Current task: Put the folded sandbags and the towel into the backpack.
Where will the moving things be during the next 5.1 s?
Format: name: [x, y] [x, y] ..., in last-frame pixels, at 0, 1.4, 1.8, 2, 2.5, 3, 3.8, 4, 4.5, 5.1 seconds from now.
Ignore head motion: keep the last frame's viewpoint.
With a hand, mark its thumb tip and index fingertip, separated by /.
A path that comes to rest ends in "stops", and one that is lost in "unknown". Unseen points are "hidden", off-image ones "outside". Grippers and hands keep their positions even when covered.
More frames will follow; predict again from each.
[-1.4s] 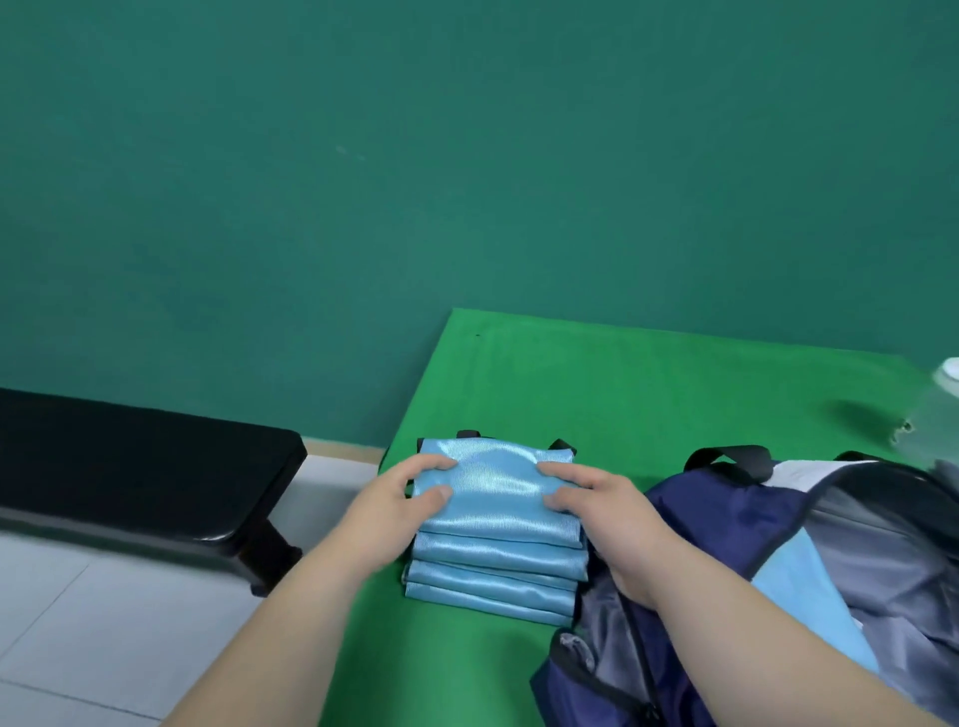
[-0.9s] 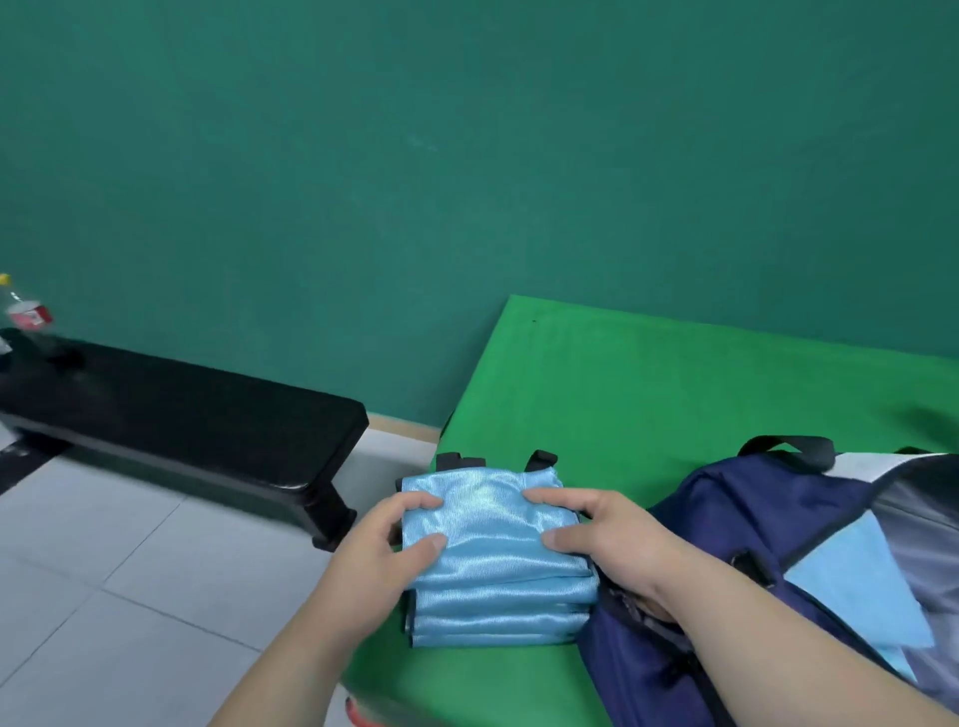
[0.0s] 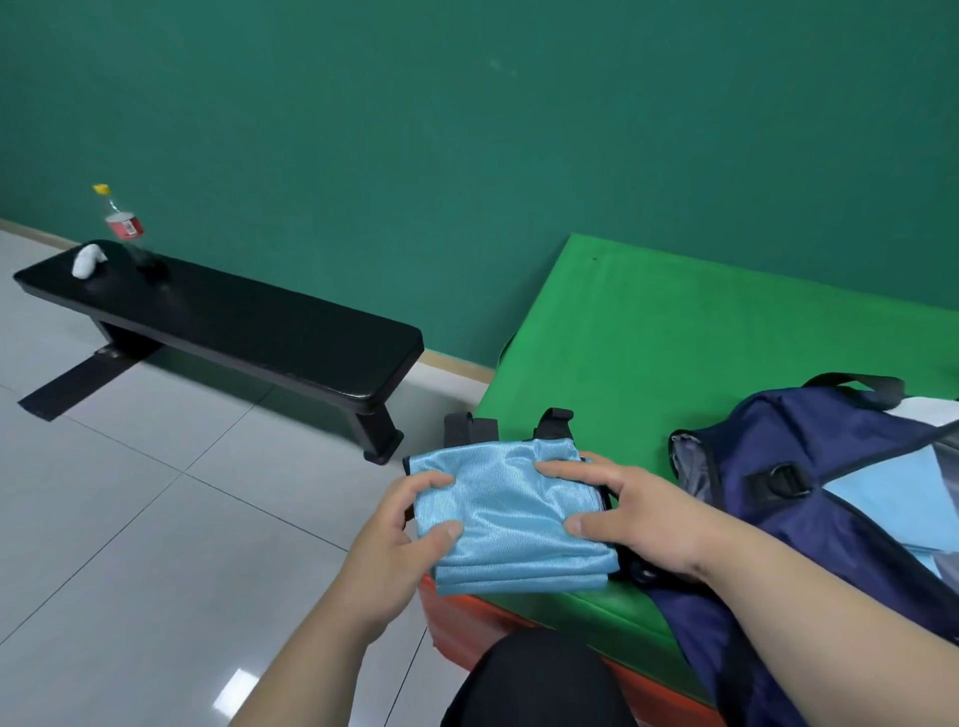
folded light blue sandbags: [509, 513] [841, 425] outside outside outside outside outside outside outside outside
navy blue duffel backpack: [854, 547] [854, 547] [854, 547] [854, 547] [854, 547] [854, 547] [854, 547] [854, 547] [854, 547] [913, 596]
left hand: [457, 527]/[456, 485] [780, 436]/[747, 348] outside outside outside outside outside outside [873, 473]/[895, 447] [866, 419]/[856, 434]
right hand: [557, 526]/[532, 463] [928, 466]/[942, 356] outside outside outside outside outside outside outside outside

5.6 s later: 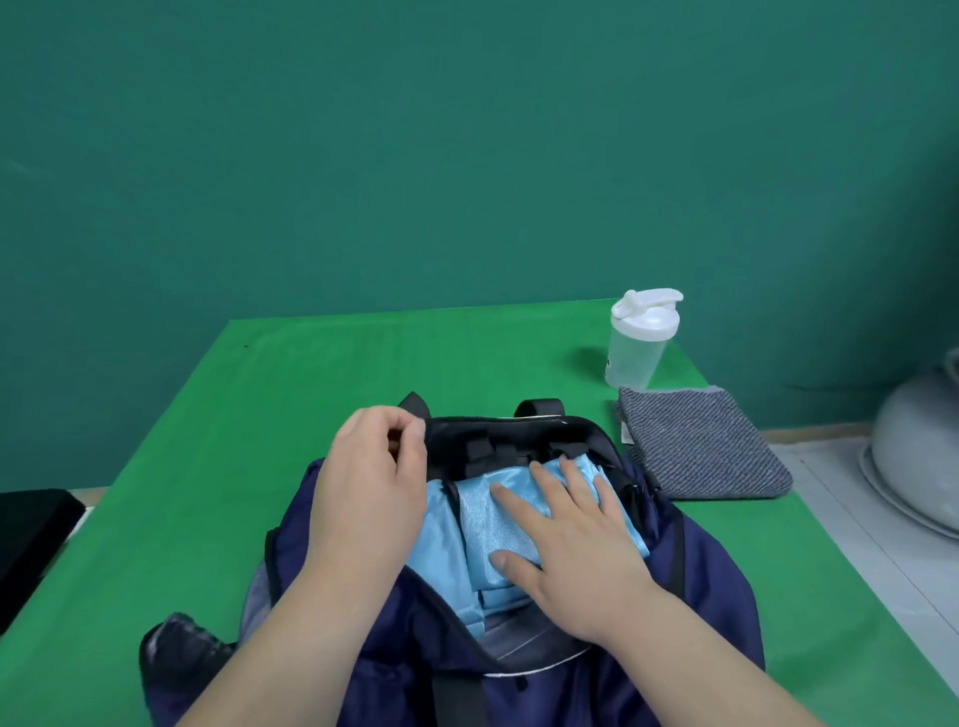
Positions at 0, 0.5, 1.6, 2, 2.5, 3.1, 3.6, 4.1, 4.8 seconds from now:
folded light blue sandbags: [509, 525] [529, 514] [517, 528] [519, 531] [518, 532] [586, 477] stops
folded gray striped towel: [700, 442] [700, 442] [700, 442] [700, 442] [700, 442] [700, 442] [700, 442] [686, 448] [521, 481]
left hand: [412, 420]/[420, 436] [499, 587]/[502, 537] [487, 553]/[476, 532] [488, 572]/[476, 549] [487, 584]/[481, 560] [563, 587]/[549, 552] [695, 498]/[693, 444] [672, 458]/[665, 415] [488, 539]/[500, 463]
right hand: [495, 546]/[495, 478] [541, 537]/[528, 475] [530, 565]/[511, 487] [546, 564]/[523, 490] [543, 538]/[533, 472] [626, 544]/[607, 472] [736, 475]/[726, 424] [735, 446]/[719, 418] [607, 508]/[579, 447]

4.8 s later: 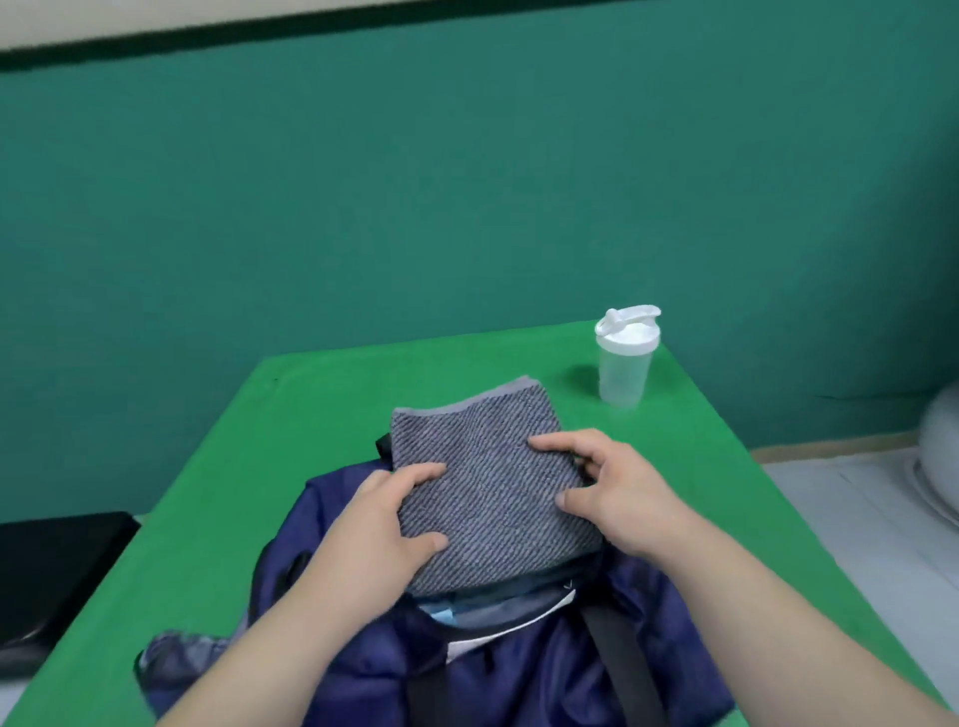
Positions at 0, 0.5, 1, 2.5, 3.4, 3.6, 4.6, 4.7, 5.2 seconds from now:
folded gray striped towel: [489, 487] [461, 516] [466, 515] [466, 515] [466, 515] [466, 515] [466, 515] [466, 515] hidden
navy blue duffel backpack: [487, 630] [487, 630] [476, 650] [502, 624] [493, 622] [502, 614] [495, 551] [496, 550] [483, 527]
left hand: [449, 537]/[453, 467] [410, 587]/[379, 492] [363, 646]/[349, 653] [335, 507]/[319, 517] [350, 609]/[342, 561] [340, 610]/[322, 595] [312, 459]/[313, 465] [316, 471]/[316, 478] [279, 430]/[280, 428]
right hand: [561, 508]/[526, 451] [511, 562]/[502, 525] [528, 618]/[525, 613] [499, 413]/[499, 416] [510, 566]/[515, 515] [537, 572]/[558, 549] [516, 435]/[521, 438] [518, 446]/[518, 450] [498, 390]/[502, 393]

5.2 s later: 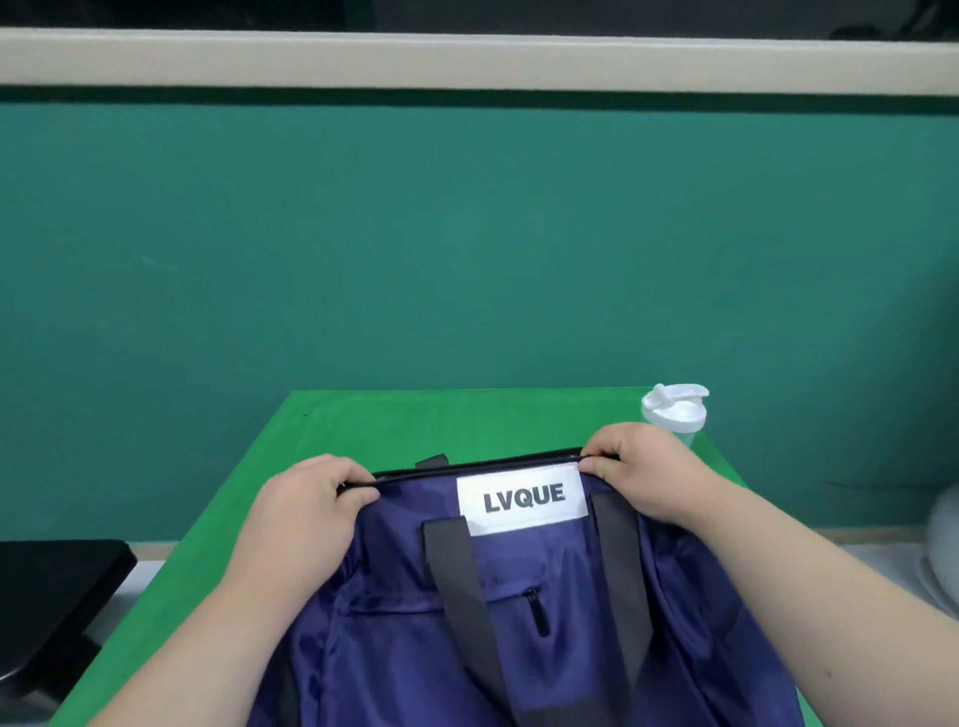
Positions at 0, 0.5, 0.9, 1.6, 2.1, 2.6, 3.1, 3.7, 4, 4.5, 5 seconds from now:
clear shaker bottle with white lid: [673, 417] [673, 417] [673, 417] [673, 417] [673, 417] [667, 433] [601, 374] [193, 522] [199, 527] [250, 551] [248, 589]
navy blue duffel backpack: [521, 595] [504, 598] [505, 625] [500, 603] [500, 603] [500, 603] [500, 603] [500, 603] [518, 609] [531, 605] [532, 614]
left hand: [371, 482]/[372, 480] [343, 496]/[344, 496] [348, 535]/[360, 514] [571, 537]/[584, 535] [643, 445]/[642, 437] [607, 420]/[606, 415] [487, 430]/[492, 429] [168, 646]/[183, 642] [220, 649]/[229, 623] [217, 627]/[217, 623] [201, 630]/[207, 616]
right hand: [579, 460]/[579, 463] [576, 481]/[579, 488] [588, 522]/[583, 513] [744, 526]/[733, 523] [705, 451]/[707, 403] [651, 431]/[648, 394] [599, 378]/[588, 302] [214, 503]/[195, 382] [206, 513]/[195, 425] [239, 524]/[246, 460] [234, 576]/[243, 516]

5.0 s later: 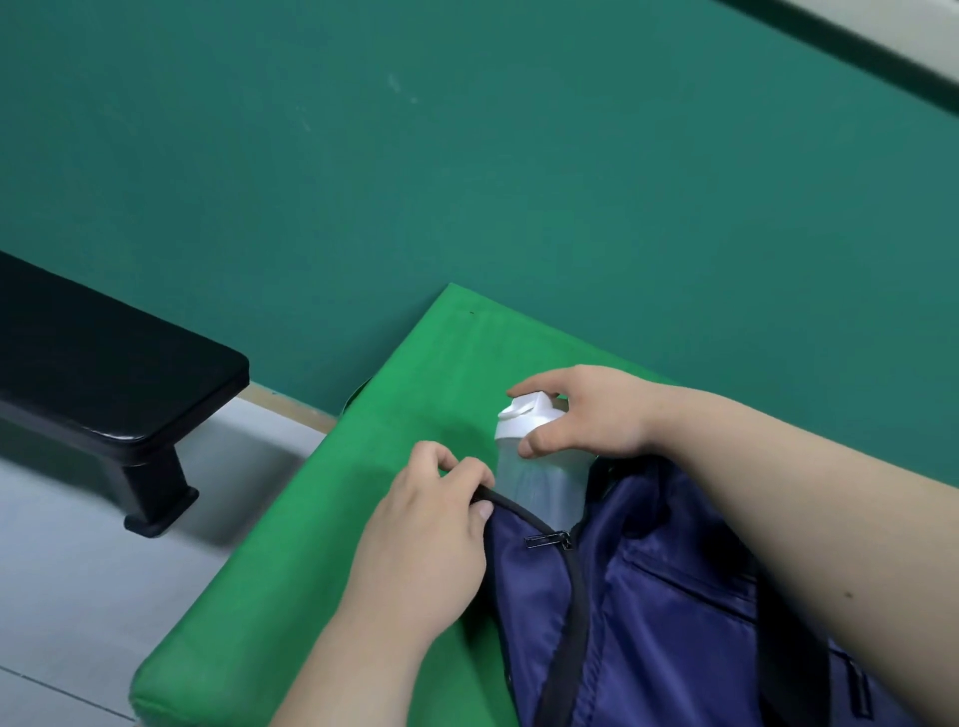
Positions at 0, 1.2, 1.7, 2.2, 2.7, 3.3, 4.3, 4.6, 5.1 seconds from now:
clear shaker bottle with white lid: [539, 468] [578, 528] [564, 530] [577, 549] [577, 549] [577, 549] hidden hidden hidden
navy blue duffel backpack: [704, 615] [722, 636] [719, 644] [729, 641] [738, 655] [733, 648] [767, 690] [759, 683] [763, 679]
left hand: [490, 490]/[492, 477] [492, 467]/[504, 475] [507, 485]/[510, 475] [498, 500]/[505, 448] [520, 607]/[530, 599] [582, 584]/[573, 589] [558, 499]/[558, 519] [547, 498]/[560, 513] [542, 496]/[548, 513]
right hand: [517, 446]/[508, 387] [553, 539]/[516, 502] [553, 536]/[527, 511] [567, 528]/[545, 490] [560, 594]/[558, 564] [610, 575]/[592, 576] [654, 681]/[703, 684] [578, 579]/[635, 585] [666, 666]/[738, 711]

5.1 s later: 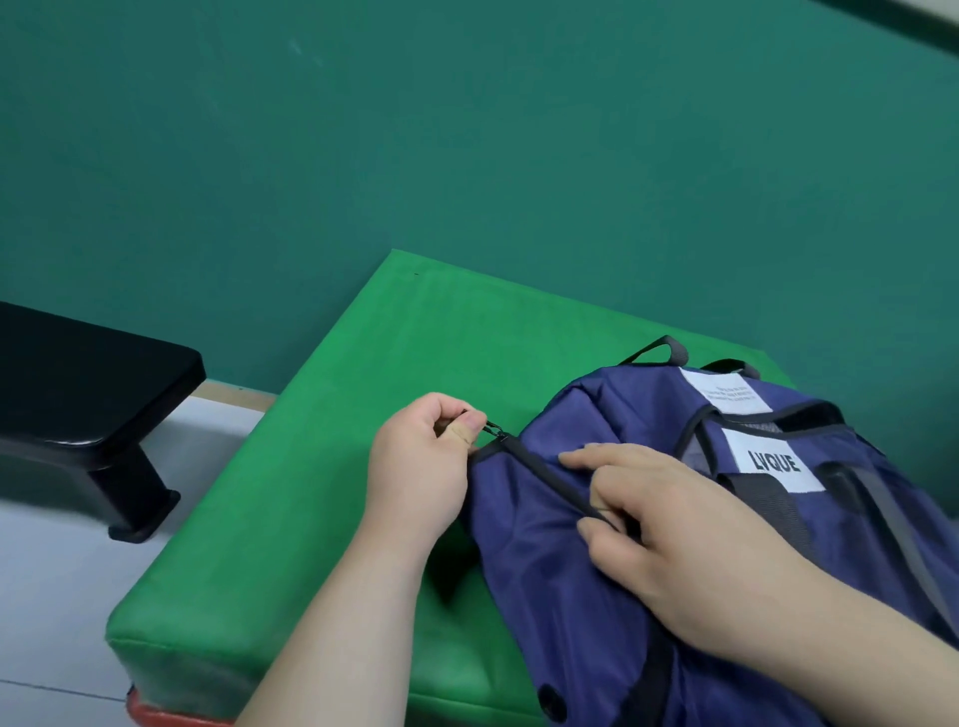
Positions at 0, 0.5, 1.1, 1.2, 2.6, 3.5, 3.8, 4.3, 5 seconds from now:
navy blue duffel backpack: [712, 555] [730, 554] [737, 579] [736, 574] [711, 556] [687, 562] [694, 554] [682, 543] [665, 529]
left hand: [474, 413]/[479, 426] [507, 410]/[512, 426] [523, 426]/[530, 445] [521, 416]/[528, 439] [538, 410]/[537, 430] [486, 427]/[483, 453] [457, 460]/[452, 485] [443, 446]/[441, 467] [427, 407]/[425, 429]
right hand: [581, 527]/[637, 546] [532, 461]/[584, 474] [629, 484]/[674, 488] [610, 488]/[655, 487] [585, 445]/[639, 463] [546, 466]/[585, 479] [582, 443]/[628, 459] [550, 440]/[593, 456] [487, 417]/[532, 437]

